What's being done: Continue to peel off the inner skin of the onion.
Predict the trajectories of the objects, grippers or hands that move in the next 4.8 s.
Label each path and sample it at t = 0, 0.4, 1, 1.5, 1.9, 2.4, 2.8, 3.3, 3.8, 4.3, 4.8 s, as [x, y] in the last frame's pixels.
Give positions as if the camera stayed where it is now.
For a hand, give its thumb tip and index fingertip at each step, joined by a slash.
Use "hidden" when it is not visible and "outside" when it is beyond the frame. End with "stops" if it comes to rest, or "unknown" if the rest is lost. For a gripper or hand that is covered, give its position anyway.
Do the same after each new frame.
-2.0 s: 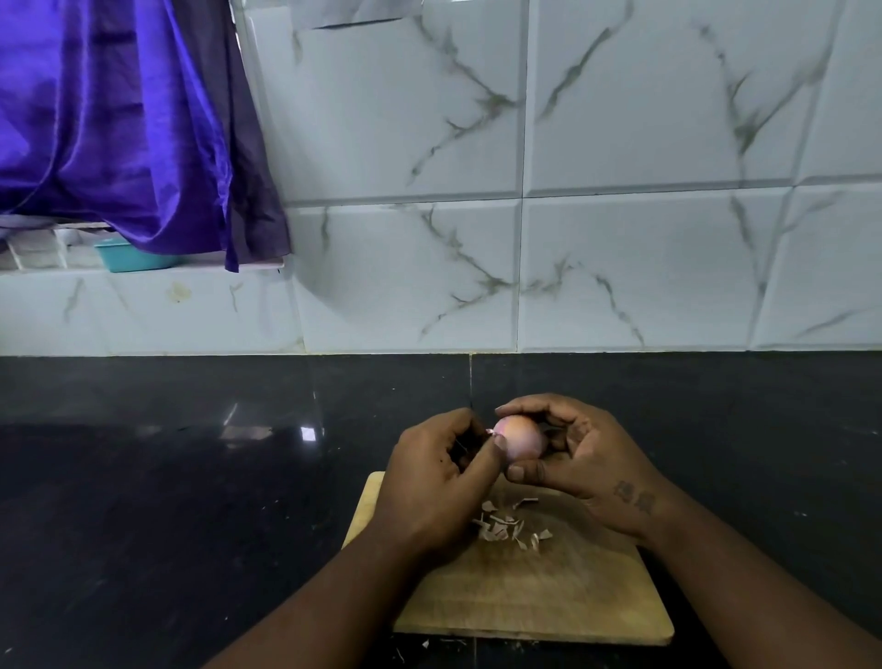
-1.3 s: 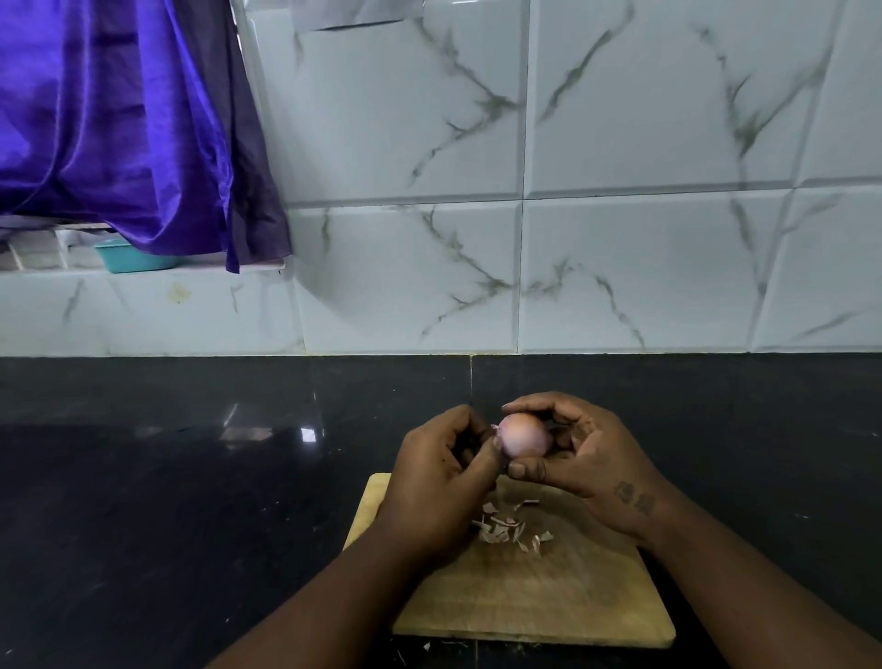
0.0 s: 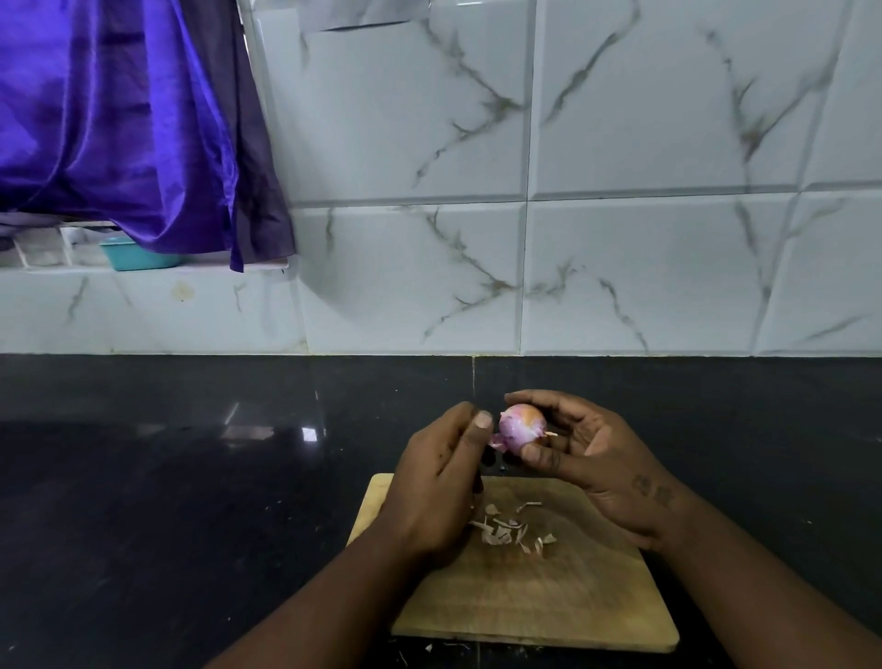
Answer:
left hand: [487, 416]/[494, 452] [493, 467]/[490, 467] [504, 434]/[501, 410] [498, 439]/[502, 424] [501, 445]/[500, 426] [499, 444]/[501, 423] [503, 446]/[504, 427] [500, 443]/[504, 429] [500, 443]/[502, 430] [487, 439]/[498, 428] [488, 438]/[501, 428]
right hand: [527, 456]/[514, 400] [539, 439]/[525, 391] [518, 462]/[511, 411] [533, 460]/[516, 414] [531, 461]/[516, 414] [533, 456]/[517, 414] [530, 455]/[517, 415] [536, 457]/[518, 417] [533, 461]/[517, 416] [533, 461]/[516, 417] [524, 463]/[515, 416]

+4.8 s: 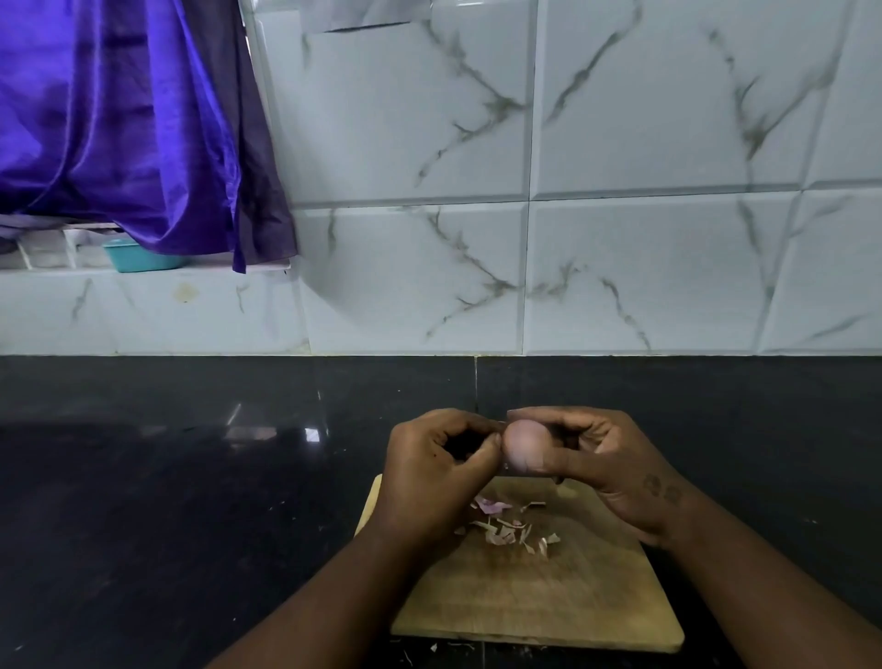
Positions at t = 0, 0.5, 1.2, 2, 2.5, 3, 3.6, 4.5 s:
left hand: [492, 438]/[504, 428] [494, 438]/[506, 426] [483, 437]/[482, 445] [485, 442]/[485, 457] [498, 439]/[499, 457] [504, 428]/[504, 462] stops
right hand: [527, 463]/[519, 415] [532, 462]/[519, 416] [532, 465]/[522, 409] [541, 450]/[529, 403] [534, 450]/[526, 405] [546, 444]/[522, 406] [553, 441]/[525, 407] [547, 446]/[518, 414]

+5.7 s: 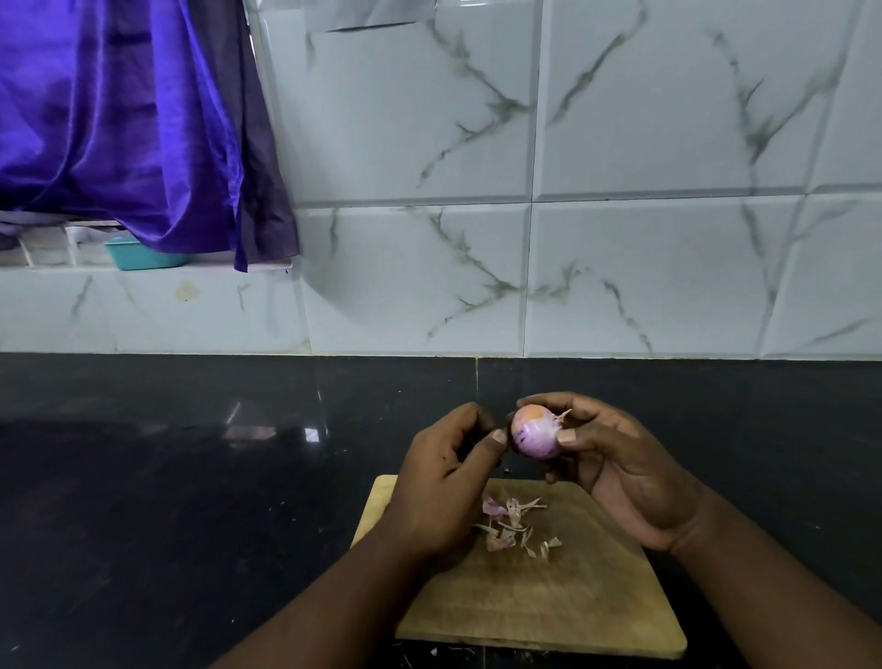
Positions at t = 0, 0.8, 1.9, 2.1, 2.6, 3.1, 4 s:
small red onion: [536, 432] [527, 447] [528, 457] [528, 455] [527, 453] [530, 449] [534, 435]
left hand: [502, 433]/[506, 455] [508, 435]/[502, 459] [514, 449]/[510, 474] [504, 455]/[510, 478] [498, 453]/[507, 475] [507, 451]/[505, 453] [495, 446]/[488, 486]
right hand: [561, 442]/[523, 409] [545, 456]/[518, 421] [533, 463]/[521, 429] [543, 462]/[520, 426] [541, 463]/[522, 426] [521, 464]/[525, 424] [557, 445]/[528, 407]

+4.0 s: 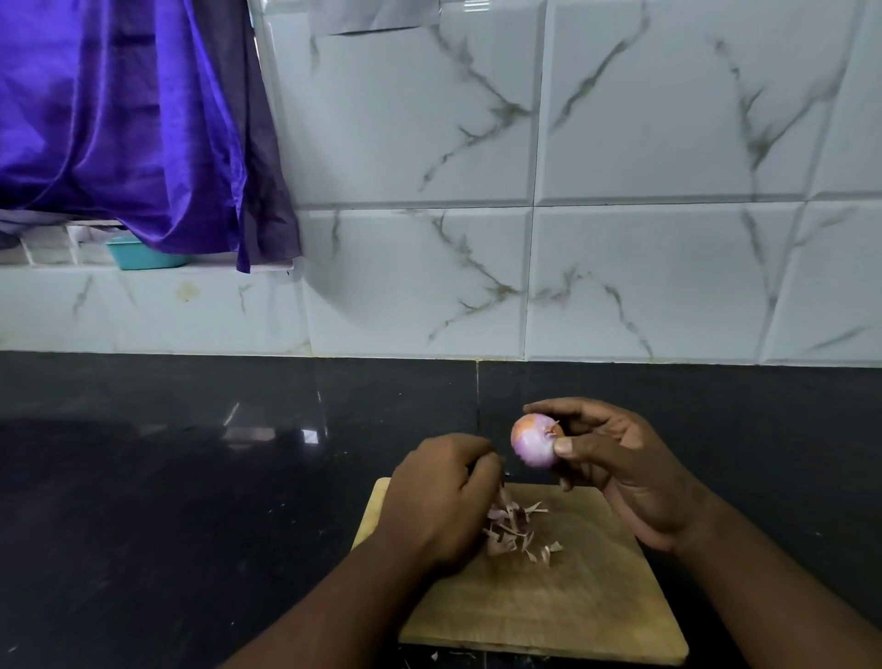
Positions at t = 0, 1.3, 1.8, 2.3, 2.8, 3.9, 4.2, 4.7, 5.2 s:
small red onion: [536, 439] [532, 457] [533, 457] [532, 458] [530, 460] [531, 448] [529, 449] [529, 447] [532, 454]
left hand: [496, 450]/[489, 490] [509, 449]/[515, 454] [510, 454]/[515, 452] [509, 452]/[514, 452] [508, 450]/[514, 451] [497, 425]/[503, 457] [500, 437]/[504, 457] [483, 453]/[485, 458] [520, 448]/[518, 436]
right hand: [559, 450]/[530, 410] [541, 469]/[521, 426] [541, 473]/[521, 428] [544, 471]/[523, 427] [537, 470]/[522, 431] [548, 459]/[524, 417] [551, 457]/[525, 416] [548, 448]/[525, 419] [538, 459]/[526, 428]

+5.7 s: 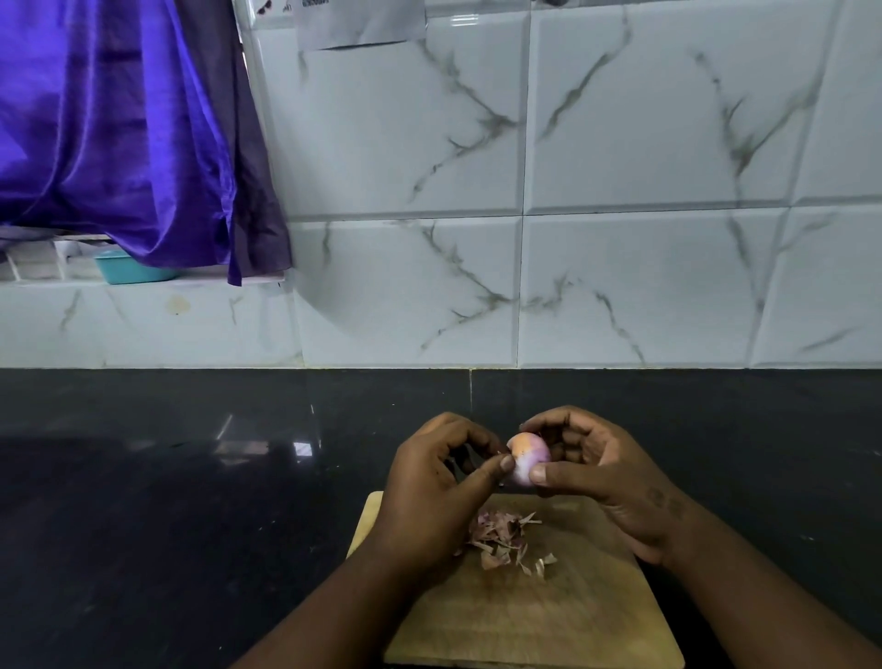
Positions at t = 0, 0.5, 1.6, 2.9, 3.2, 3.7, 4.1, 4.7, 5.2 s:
small red onion: [526, 458] [529, 459] [528, 459] [523, 465] [521, 470] [530, 474] [546, 436] [527, 455] [522, 457]
left hand: [505, 462]/[500, 461] [509, 468]/[507, 449] [504, 464]/[508, 450] [505, 465]/[499, 465] [494, 457]/[488, 460] [466, 455]/[461, 465] [495, 467]/[483, 483] [510, 457]/[509, 442] [508, 457]/[502, 453]
right hand: [530, 480]/[523, 433] [527, 478]/[520, 440] [530, 469]/[519, 442] [524, 471]/[516, 443] [526, 480]/[510, 443] [547, 488]/[517, 416] [571, 432]/[533, 412] [545, 439]/[517, 426] [543, 446]/[514, 430]

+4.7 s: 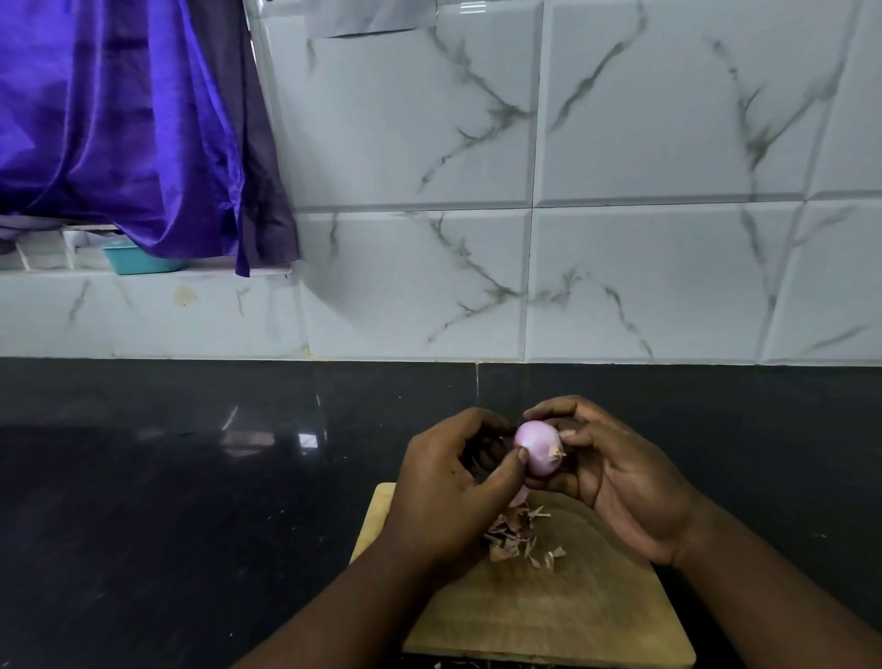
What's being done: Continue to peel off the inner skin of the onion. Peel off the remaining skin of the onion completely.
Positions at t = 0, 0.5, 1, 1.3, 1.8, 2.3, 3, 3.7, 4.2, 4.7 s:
left hand: [521, 450]/[519, 435] [518, 450]/[512, 446] [525, 455]/[515, 437] [525, 453]/[521, 435] [509, 450]/[516, 438] [507, 449]/[514, 440] [506, 441]/[515, 431] [498, 446]/[501, 450] [504, 431]/[509, 460] [491, 461]/[492, 468]
right hand: [555, 432]/[527, 419] [553, 439]/[524, 423] [553, 436]/[525, 418] [523, 460]/[528, 424] [535, 459]/[528, 421] [536, 463]/[528, 424] [542, 457]/[531, 418] [559, 436]/[529, 413] [550, 427]/[521, 419] [545, 459]/[524, 419]

